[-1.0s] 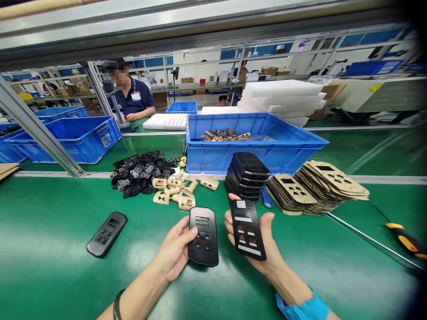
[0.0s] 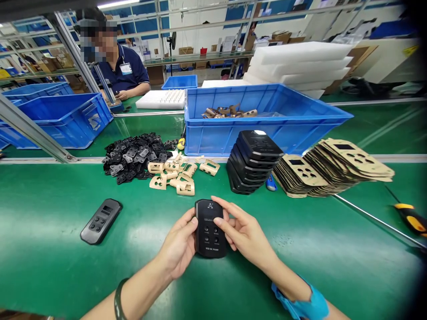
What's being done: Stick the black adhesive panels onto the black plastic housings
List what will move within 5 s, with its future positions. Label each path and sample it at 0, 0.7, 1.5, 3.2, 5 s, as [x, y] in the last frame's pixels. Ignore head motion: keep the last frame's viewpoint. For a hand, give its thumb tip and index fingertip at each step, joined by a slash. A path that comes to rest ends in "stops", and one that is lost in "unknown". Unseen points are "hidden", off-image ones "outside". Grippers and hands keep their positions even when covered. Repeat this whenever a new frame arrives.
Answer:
black plastic housing: [209, 229] [209, 231] [207, 229] hidden [264, 182]
black adhesive panel: [211, 228] [210, 230] [208, 228] hidden [266, 180]
stack of black housings with panels: [252, 162] [252, 162] [252, 162] [252, 162] [265, 197]
left hand: [201, 216]/[205, 206] [208, 221]/[208, 204] [230, 264]/[204, 202] unknown

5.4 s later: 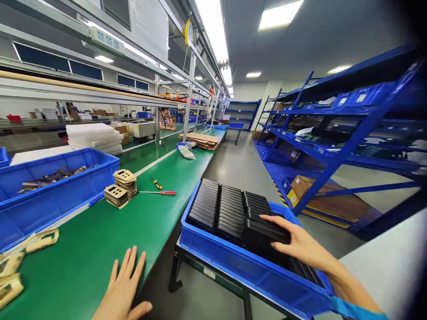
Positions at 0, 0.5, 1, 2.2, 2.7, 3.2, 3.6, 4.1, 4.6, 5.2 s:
stack of black housings with panels: [266, 235] [270, 243] hidden hidden hidden hidden hidden hidden hidden hidden
black plastic housing: hidden hidden hidden hidden hidden hidden outside [27, 315] [36, 311] [38, 308]
black adhesive panel: hidden hidden hidden [34, 316] [88, 219] [77, 239] [72, 253] [72, 252] [59, 266] [40, 305]
left hand: [142, 298]/[145, 256] [135, 297]/[143, 261] outside/[81, 279] [12, 317]/outside outside unknown
right hand: [269, 244]/[254, 219] [270, 252]/[268, 231] [132, 242]/[124, 235] outside/[9, 318] [91, 214]/[83, 211] [77, 229]/[71, 236] [75, 233]/[67, 231] [61, 244]/[63, 235] [55, 252]/[58, 245] [42, 285]/[41, 277]

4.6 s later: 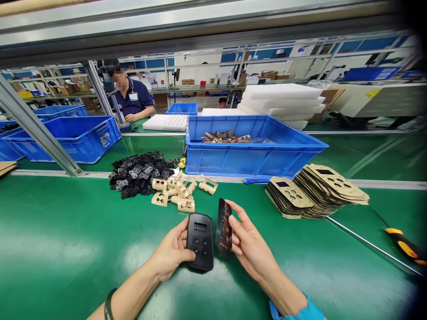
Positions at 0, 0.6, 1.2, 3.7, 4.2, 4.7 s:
black adhesive panel: [224, 227] [204, 242] [205, 242] hidden hidden hidden
left hand: [200, 262]/[201, 219] [197, 231]/[202, 218] [199, 233]/[202, 217] unknown
right hand: [229, 214]/[225, 202] [210, 229]/[206, 215] [210, 230]/[206, 216] unknown

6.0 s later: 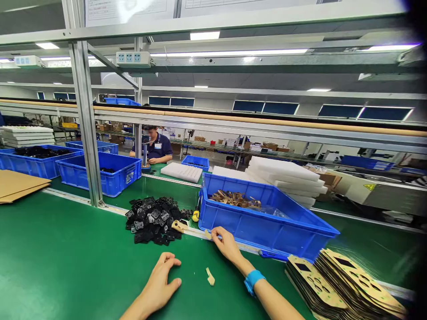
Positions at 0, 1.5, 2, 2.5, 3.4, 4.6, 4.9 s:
left hand: [176, 283]/[182, 266] [179, 291]/[184, 268] unknown

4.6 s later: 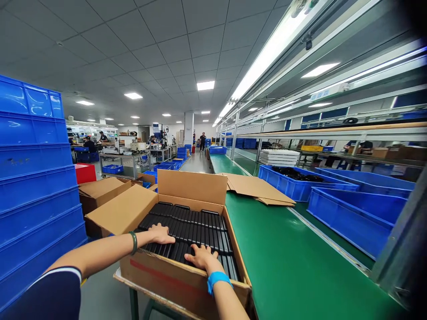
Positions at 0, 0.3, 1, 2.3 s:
left hand: [170, 239]/[166, 232] [172, 242]/[168, 233] [174, 259]/[167, 236] [204, 236]/[207, 219]
right hand: [186, 256]/[193, 246] [187, 256]/[193, 246] [187, 256]/[193, 247] [208, 253]/[210, 228]

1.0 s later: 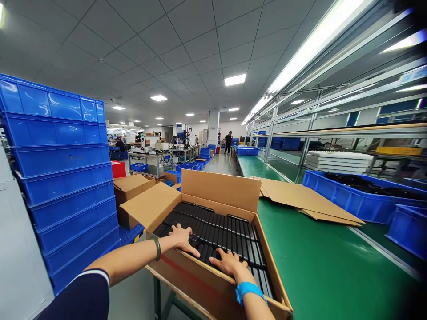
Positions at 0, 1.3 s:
left hand: [198, 258]/[190, 235] [234, 240]/[237, 224]
right hand: [212, 259]/[218, 251] [239, 259]/[239, 234]

